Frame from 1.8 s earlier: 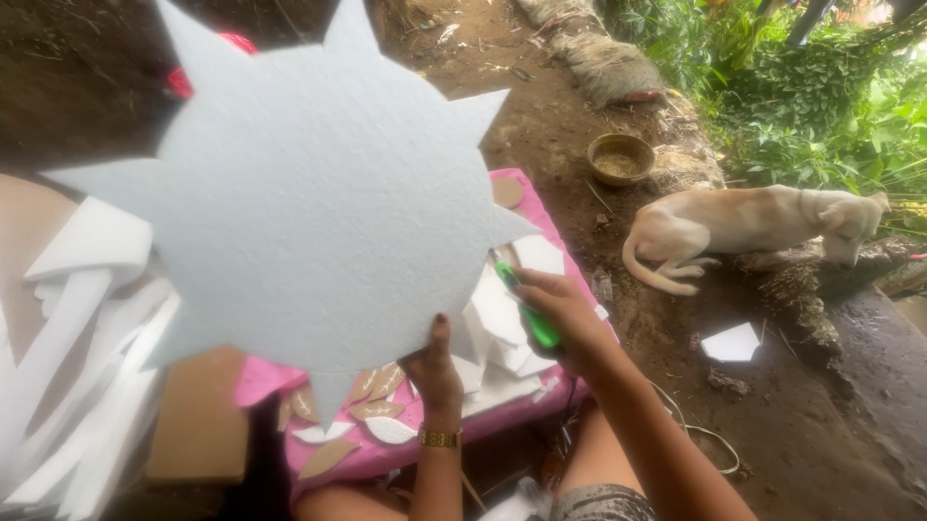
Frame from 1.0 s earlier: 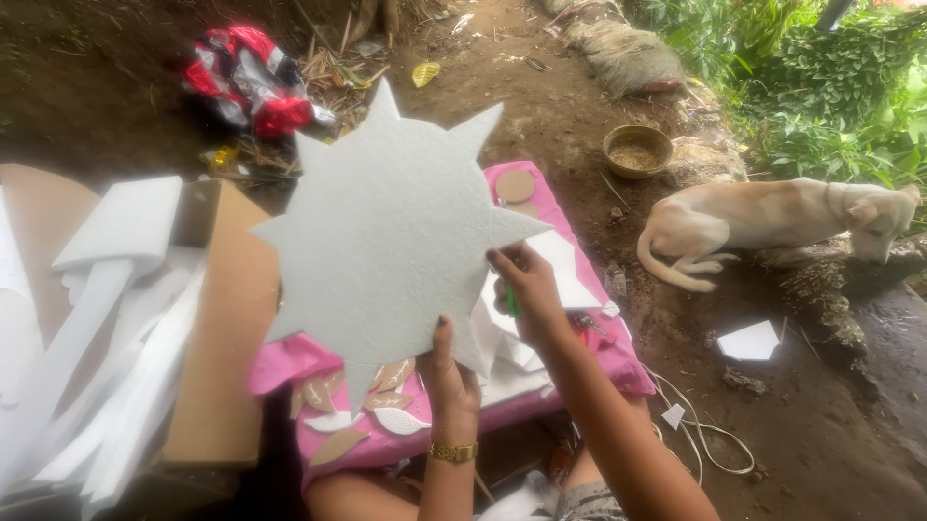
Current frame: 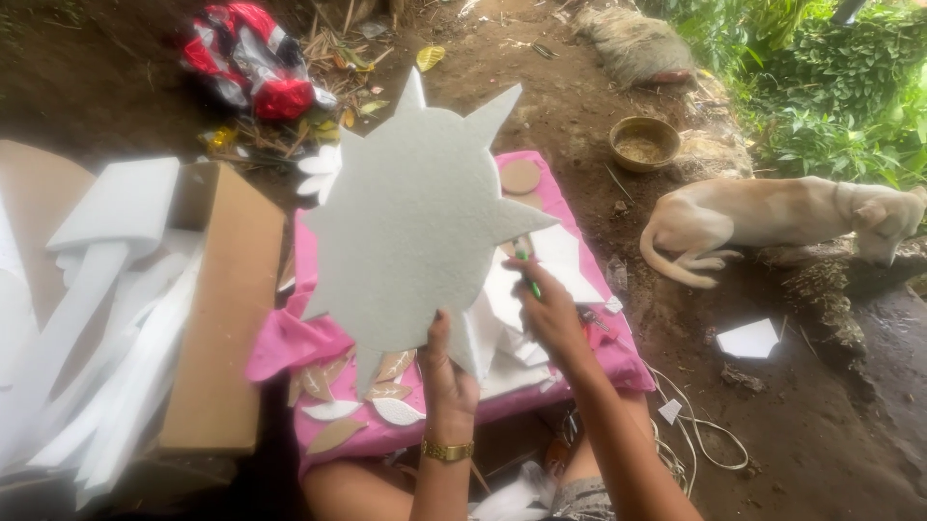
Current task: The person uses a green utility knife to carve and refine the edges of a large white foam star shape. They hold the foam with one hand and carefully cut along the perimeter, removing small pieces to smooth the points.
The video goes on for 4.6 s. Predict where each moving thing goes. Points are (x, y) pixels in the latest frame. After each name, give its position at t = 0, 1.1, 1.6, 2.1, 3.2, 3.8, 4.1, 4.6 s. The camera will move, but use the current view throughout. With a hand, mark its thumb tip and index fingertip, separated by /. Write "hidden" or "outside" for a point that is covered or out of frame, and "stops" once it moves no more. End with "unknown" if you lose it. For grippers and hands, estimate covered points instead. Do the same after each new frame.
large white foam star: (408, 229) (267, 217) (217, 269) (229, 279) (234, 290) (241, 275) (246, 262) (249, 251)
green utility knife: (529, 272) (515, 394) (526, 390) (527, 390) (523, 374) (522, 374) (522, 376) (518, 382)
left hand: (437, 307)/(445, 298) (449, 322)/(435, 296) (461, 330)/(434, 300) (464, 334)/(435, 297) (472, 325)/(446, 293) stops
right hand: (519, 284)/(506, 268) (513, 379)/(503, 389) (526, 377)/(512, 384) (526, 375)/(511, 382) (522, 354)/(502, 369) (521, 355)/(501, 372) (520, 356)/(502, 373) (513, 359)/(497, 380)

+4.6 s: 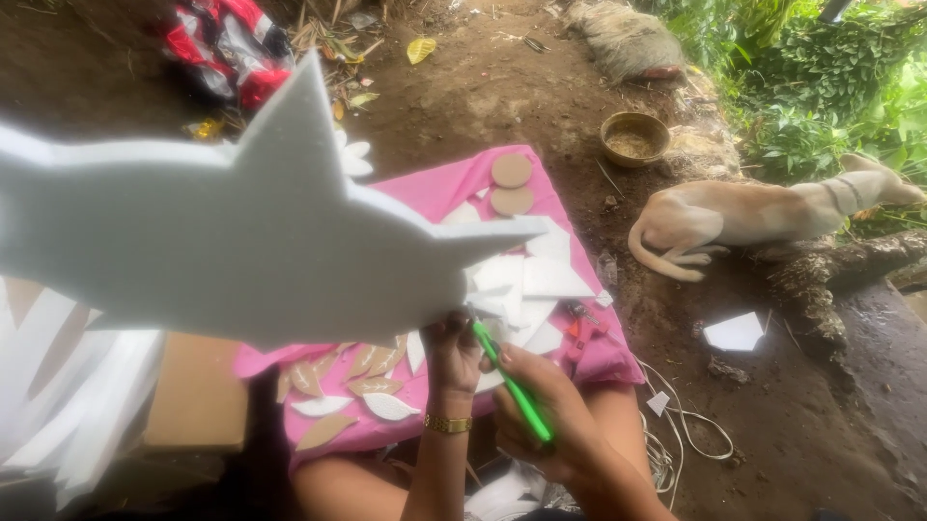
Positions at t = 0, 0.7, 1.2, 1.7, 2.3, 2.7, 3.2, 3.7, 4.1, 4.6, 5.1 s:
large white foam star: (232, 246) (228, 251) (235, 263) (248, 235) (238, 234) (243, 229) (252, 211) (305, 188) (369, 209) (385, 213) (385, 207)
green utility knife: (507, 376) (513, 382) (508, 386) (501, 366) (491, 334) (492, 327) (490, 320) (521, 282) (494, 296) (502, 309) (504, 281)
left hand: (465, 315)/(449, 295) (470, 322)/(448, 294) (468, 319)/(455, 308) (467, 319)/(468, 322) (467, 315)/(441, 288) (471, 310)/(444, 284) (475, 310)/(450, 286) (460, 301)/(447, 287) (468, 306)/(454, 292) (473, 308)/(461, 297) (471, 310)/(461, 298)
right hand: (501, 353)/(486, 374) (508, 369)/(496, 375) (499, 367)/(484, 372) (492, 341)/(478, 360) (503, 370)/(485, 318) (504, 363)/(484, 306) (503, 349)/(479, 307) (527, 325)/(521, 276) (472, 300)/(469, 301) (480, 303)/(480, 300) (479, 302)/(478, 300)

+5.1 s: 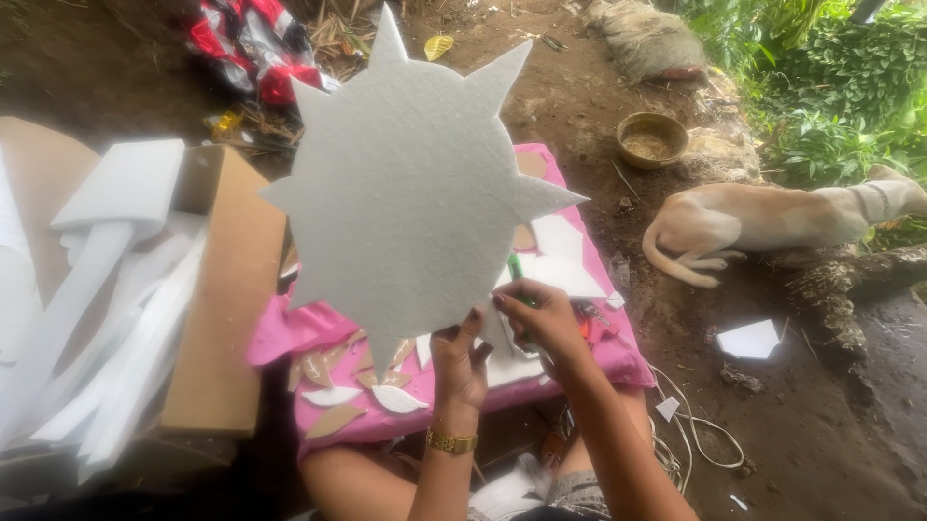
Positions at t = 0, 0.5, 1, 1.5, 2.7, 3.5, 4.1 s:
large white foam star: (403, 200) (422, 202) (417, 190) (425, 192) (417, 213) (439, 217) (370, 241)
green utility knife: (519, 278) (537, 267) (518, 317) (531, 297) (533, 296) (570, 300) hidden
left hand: (485, 305)/(475, 293) (481, 314)/(477, 303) (477, 299)/(474, 284) (502, 312)/(486, 299) (504, 316)/(493, 326) (396, 306)/(405, 295) (424, 305)/(402, 298)
right hand: (493, 298)/(492, 295) (513, 299)/(510, 295) (512, 348)/(504, 352) (509, 305)/(507, 304) (525, 317)/(519, 315) (550, 300)/(549, 304) (588, 294)/(579, 257)

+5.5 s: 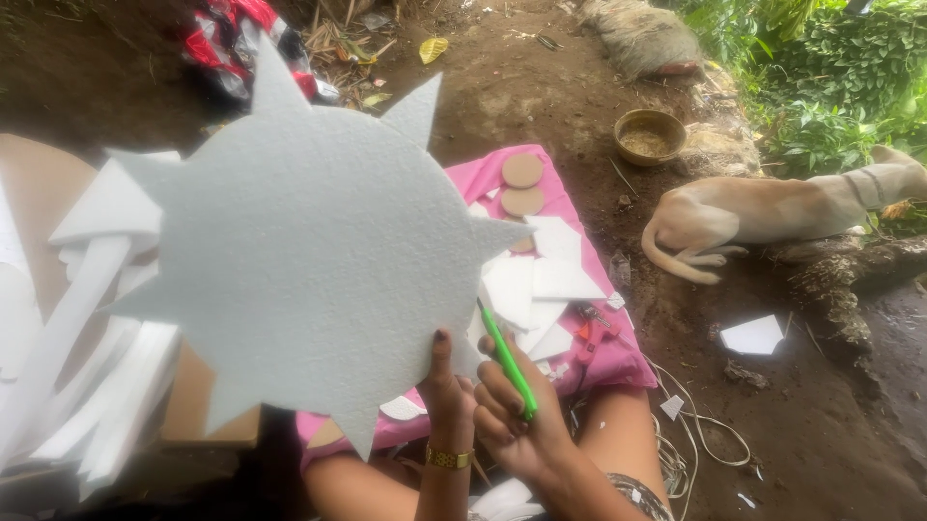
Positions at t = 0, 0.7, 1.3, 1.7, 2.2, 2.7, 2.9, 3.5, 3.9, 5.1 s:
large white foam star: (319, 258) (322, 253) (324, 243) (332, 242) (329, 237) (325, 240) (327, 247) (326, 255) (378, 269) (401, 267)
green utility knife: (505, 356) (509, 352) (524, 353) (530, 345) (534, 351) (536, 341) (533, 336) (552, 366) (531, 283) (566, 253)
left hand: (441, 332)/(407, 313) (445, 329)/(413, 308) (453, 332)/(418, 304) (456, 332)/(420, 304) (454, 328)/(415, 301) (456, 329)/(420, 304) (455, 332)/(417, 306) (437, 317)/(409, 301) (445, 327)/(435, 311) (457, 326)/(443, 307)
right hand: (509, 332)/(486, 348) (508, 326)/(490, 340) (522, 325)/(505, 340) (527, 320)/(510, 334) (531, 321)/(515, 338) (531, 314)/(518, 331) (530, 312)/(518, 325) (552, 326)/(533, 341) (521, 283)/(508, 275) (530, 262)/(540, 283)

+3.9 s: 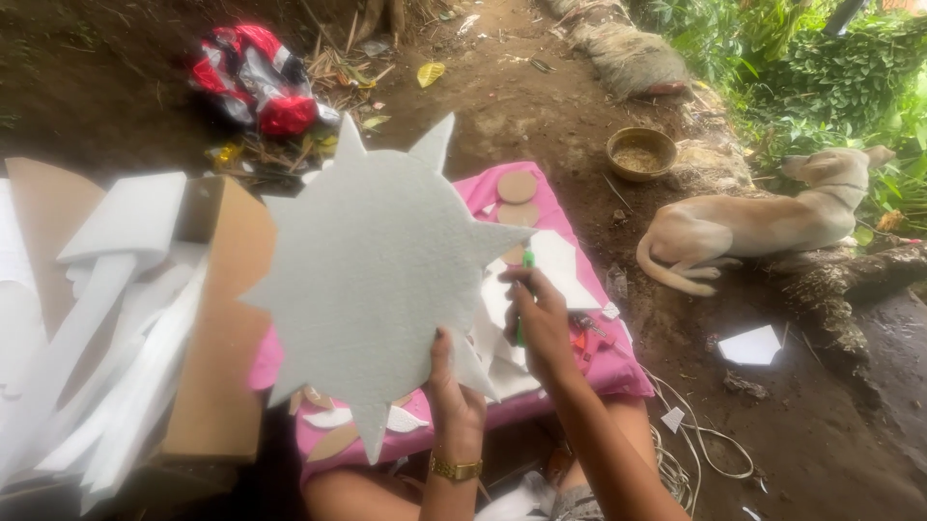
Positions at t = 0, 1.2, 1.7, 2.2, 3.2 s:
large white foam star: (377, 278) (398, 276) (386, 269) (317, 251) (282, 238)
green utility knife: (523, 289) (555, 259) (536, 302) (507, 323) (497, 320)
left hand: (442, 332)/(432, 319) (453, 331)/(439, 315) (449, 325)/(437, 309) (447, 327)/(442, 324) (463, 338)/(453, 324)
right hand: (514, 289)/(501, 282) (522, 269)/(531, 289) (516, 320)/(516, 321) (513, 349)/(505, 311) (508, 333)/(491, 315)

